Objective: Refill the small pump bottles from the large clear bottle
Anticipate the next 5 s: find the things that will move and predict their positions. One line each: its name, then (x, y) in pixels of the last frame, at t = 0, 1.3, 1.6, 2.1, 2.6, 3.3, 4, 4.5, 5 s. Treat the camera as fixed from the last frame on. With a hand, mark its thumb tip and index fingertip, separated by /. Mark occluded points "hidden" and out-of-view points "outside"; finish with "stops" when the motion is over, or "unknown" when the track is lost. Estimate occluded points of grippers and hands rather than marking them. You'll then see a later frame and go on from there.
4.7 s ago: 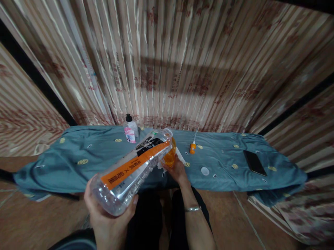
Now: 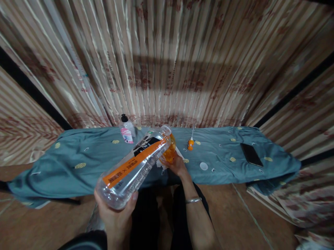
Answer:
left hand: (136, 188)/(106, 175) (135, 192)/(101, 178) stops

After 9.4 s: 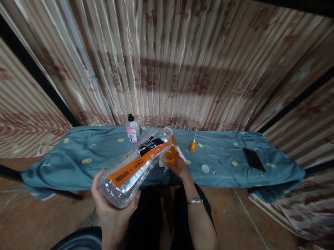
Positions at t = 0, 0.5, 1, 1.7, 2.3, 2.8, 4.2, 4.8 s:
large clear bottle with orange label: (137, 166) (136, 166) (137, 164) (140, 163) (141, 163) stops
left hand: (140, 189)/(104, 171) (141, 186)/(103, 171) (140, 184)/(99, 167) (140, 185)/(108, 168) (140, 185)/(111, 169) (140, 186)/(111, 170) (142, 181)/(113, 164) (144, 179)/(113, 164)
right hand: (165, 163)/(170, 149) (165, 163)/(168, 152) (164, 162)/(168, 151) (164, 163)/(169, 151) (165, 163)/(170, 151) (165, 163)/(169, 152) (166, 160)/(175, 143) (164, 156)/(173, 144)

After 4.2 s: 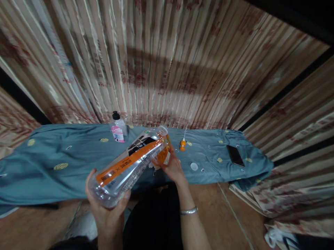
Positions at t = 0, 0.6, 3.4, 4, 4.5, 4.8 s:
left hand: (129, 187)/(94, 171) (131, 185)/(95, 171) (127, 190)/(97, 178) (125, 189)/(93, 177) (123, 192)/(94, 176) (123, 192)/(93, 176)

